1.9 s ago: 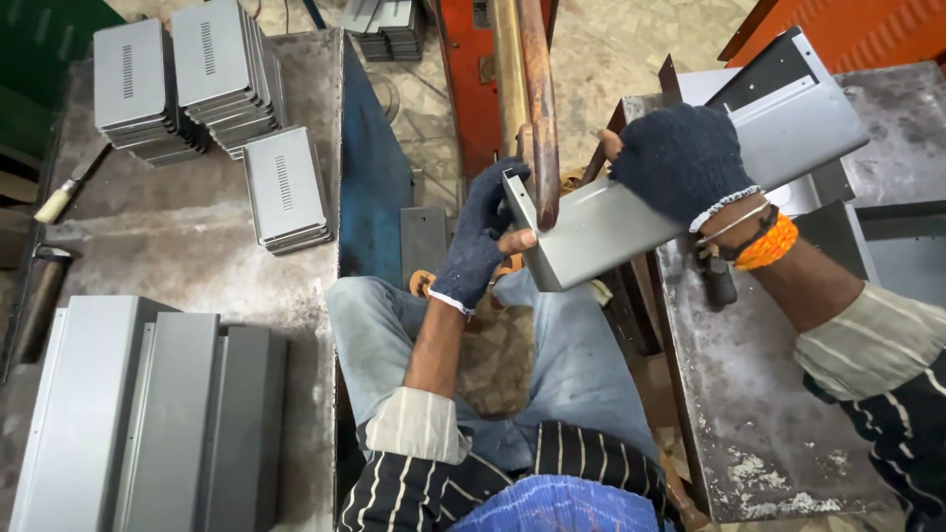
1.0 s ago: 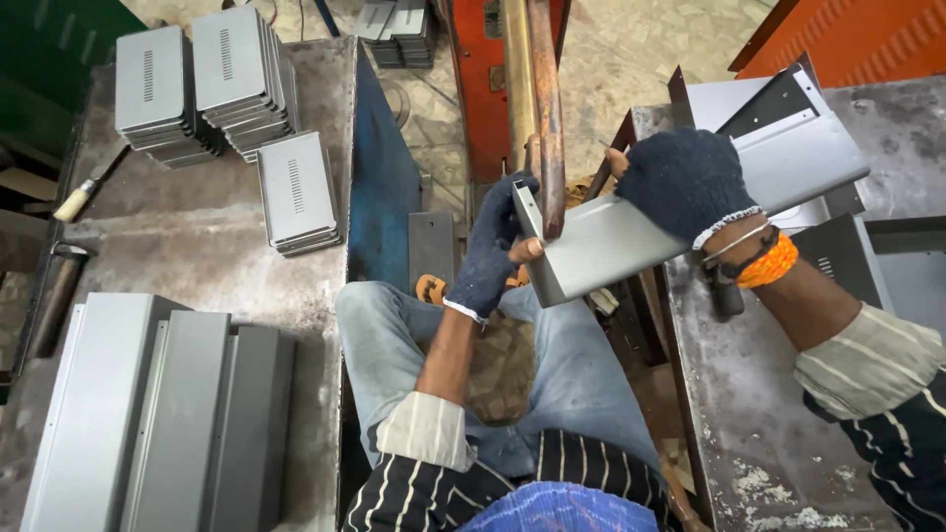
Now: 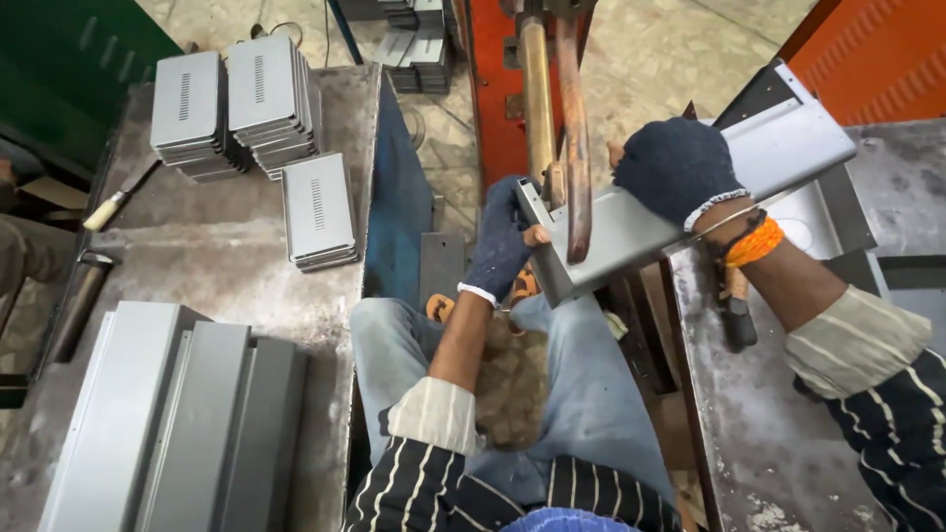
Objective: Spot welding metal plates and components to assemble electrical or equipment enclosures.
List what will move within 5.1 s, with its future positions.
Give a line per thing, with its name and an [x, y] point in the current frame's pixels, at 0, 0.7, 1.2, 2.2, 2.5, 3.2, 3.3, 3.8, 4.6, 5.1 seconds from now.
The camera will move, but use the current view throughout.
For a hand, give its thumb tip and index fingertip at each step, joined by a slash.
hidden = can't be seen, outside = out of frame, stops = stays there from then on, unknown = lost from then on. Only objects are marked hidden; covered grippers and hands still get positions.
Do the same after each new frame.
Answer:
gray metal enclosure with vented ends: [692, 195] [705, 243] [551, 327] [457, 220] [456, 206] [458, 205] [459, 204] [458, 208] [450, 206] [454, 216]
left hand: [554, 234]/[529, 184] [481, 221]/[541, 208] [473, 308]/[473, 288] [538, 188]/[503, 203] [523, 182]/[492, 203] [530, 187]/[498, 200] [529, 189]/[496, 203] [527, 186]/[492, 201] [526, 187]/[495, 204] [527, 184]/[497, 194]
right hand: [614, 160]/[641, 171] [613, 190]/[647, 206] [660, 268]/[668, 299] [581, 284]/[597, 200] [573, 271]/[587, 202] [574, 271]/[588, 209] [575, 269]/[588, 208] [578, 272]/[588, 206] [580, 265]/[587, 209] [578, 255]/[584, 204]

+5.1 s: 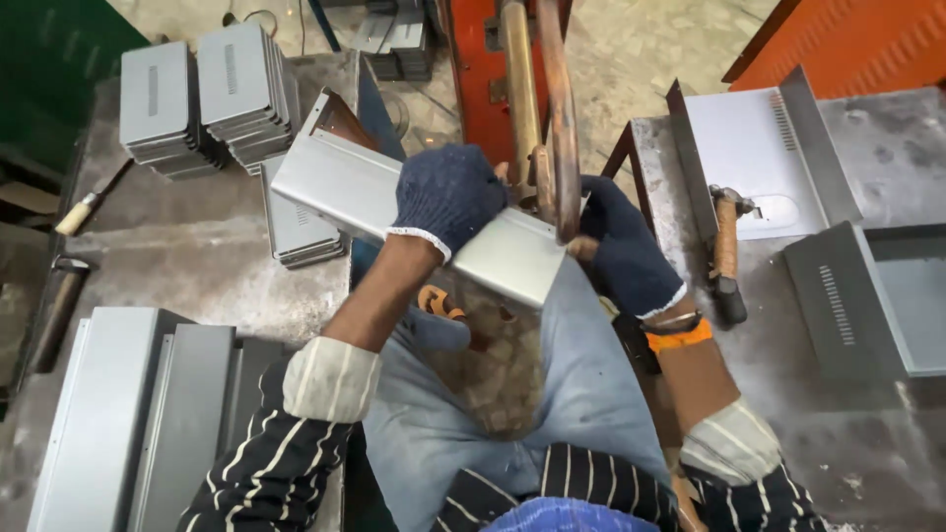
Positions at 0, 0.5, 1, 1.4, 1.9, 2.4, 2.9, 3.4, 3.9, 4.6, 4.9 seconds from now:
gray metal enclosure with vented ends: [421, 210] [430, 190] [435, 194] [435, 216] [465, 320] [891, 332] outside outside [920, 286] stops
gray perforated U-shaped enclosure body: [98, 421] [98, 421] [98, 421] [98, 421] [98, 421] [98, 421] [98, 421] [98, 421] [98, 421] [100, 458] [168, 443]
left hand: [506, 172]/[475, 183] [517, 147]/[491, 154] [511, 160]/[489, 166] [508, 187]/[489, 189] [556, 282]/[528, 301] [928, 518]/outside [862, 461]/[862, 450] [829, 431]/[825, 421] [666, 346]/[666, 334] [191, 371]/[70, 404] [247, 361]/[152, 395]
right hand: [560, 244]/[565, 191] [588, 189]/[576, 165] [583, 204]/[574, 183] [581, 223]/[573, 198] [652, 252]/[616, 276] outside outside [869, 305]/[885, 292] [637, 302]/[633, 294] [440, 373]/[444, 361] [444, 362]/[447, 348]

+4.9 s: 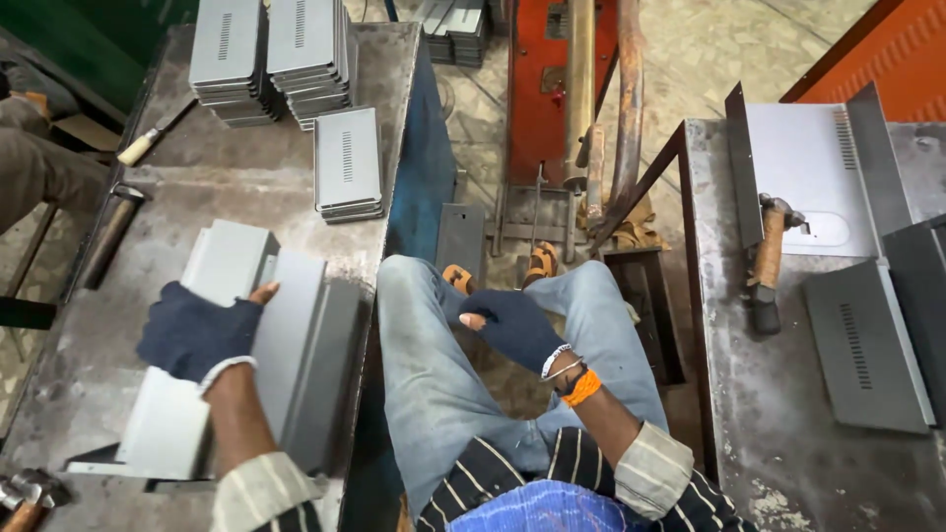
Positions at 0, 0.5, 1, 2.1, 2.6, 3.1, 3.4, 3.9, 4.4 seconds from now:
gray perforated U-shaped enclosure body: [200, 347] [218, 303] [412, 278] [775, 214] [680, 172] [662, 154] [644, 144] [653, 152] [628, 129]
small vented metal end plate: [347, 157] [347, 157] [347, 157] [347, 157] [347, 157] [347, 157] [347, 157] [363, 175] [396, 218]
left hand: [275, 294]/[185, 310] [330, 279]/[275, 206] [460, 310]/[488, 269] [624, 288]/[621, 270] [582, 270]/[577, 258] [497, 226]/[513, 242] [419, 175]/[407, 162] [402, 173]/[396, 175] [405, 231]/[402, 218]
right hand: [463, 320]/[467, 309] [388, 322]/[371, 250] [463, 327]/[502, 222] [644, 278]/[654, 259] [602, 268]/[600, 248] [599, 266]/[596, 251] [601, 272]/[597, 257] [607, 288]/[606, 275] [597, 253]/[604, 233]

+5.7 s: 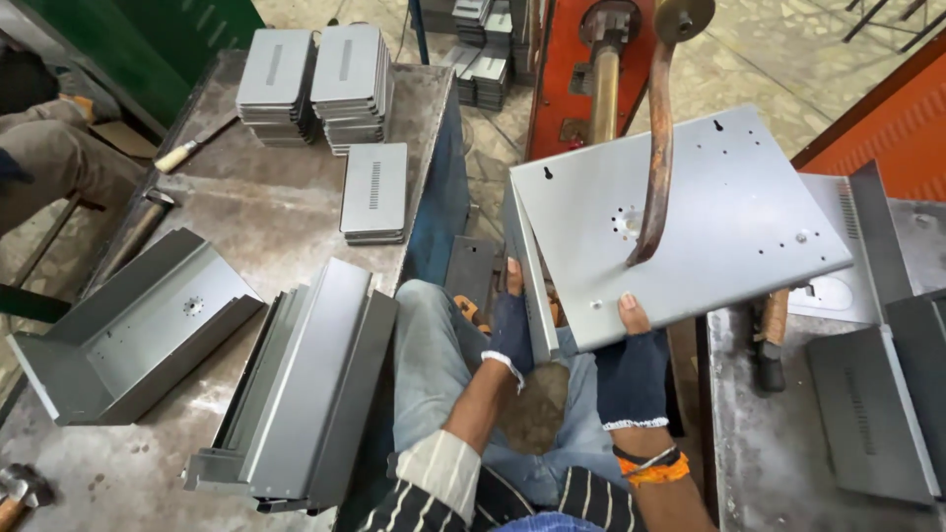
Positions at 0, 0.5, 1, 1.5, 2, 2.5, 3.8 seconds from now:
gray perforated U-shaped enclosure body: [676, 222] [674, 218] [737, 182] [728, 165] [727, 176] [702, 210] [715, 192]
small vented metal end plate: [528, 273] [534, 267] [596, 208] [592, 191] [590, 204] [643, 305] [687, 305]
left hand: [508, 263]/[540, 290] [543, 296]/[544, 264] [629, 308]/[577, 218] [630, 291]/[574, 202] [626, 293]/[577, 211] [560, 231]/[568, 194] [588, 246]/[605, 226]
right hand: [627, 304]/[626, 287] [635, 305]/[634, 285] [687, 257]/[689, 235] [684, 241]/[681, 221] [680, 241]/[680, 222] [753, 286]/[756, 247] [788, 261]/[755, 243]

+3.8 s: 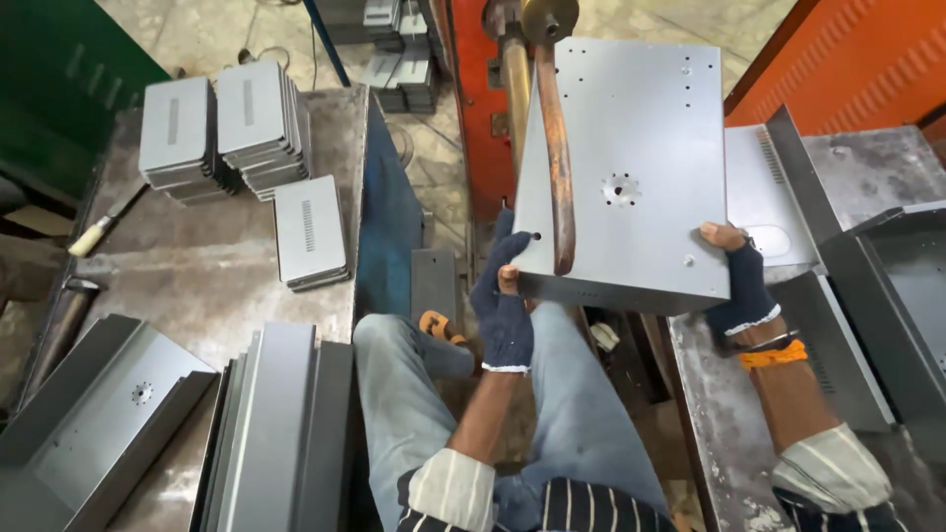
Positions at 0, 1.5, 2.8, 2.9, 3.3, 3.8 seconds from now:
gray perforated U-shaped enclosure body: [624, 174] [575, 155] [521, 147] [511, 142] [576, 169] [586, 283]
small vented metal end plate: [618, 296] [565, 278] [496, 266] [483, 262] [552, 279] [523, 276]
left hand: [507, 259]/[524, 232] [477, 262]/[462, 234] [406, 245]/[412, 232] [398, 243]/[409, 232] [478, 256]/[453, 227] [523, 231]/[483, 192]
right hand: [709, 227]/[678, 211] [641, 205]/[618, 199] [593, 210]/[576, 203] [583, 209]/[573, 204] [656, 232]/[624, 215] [583, 217]/[588, 213]

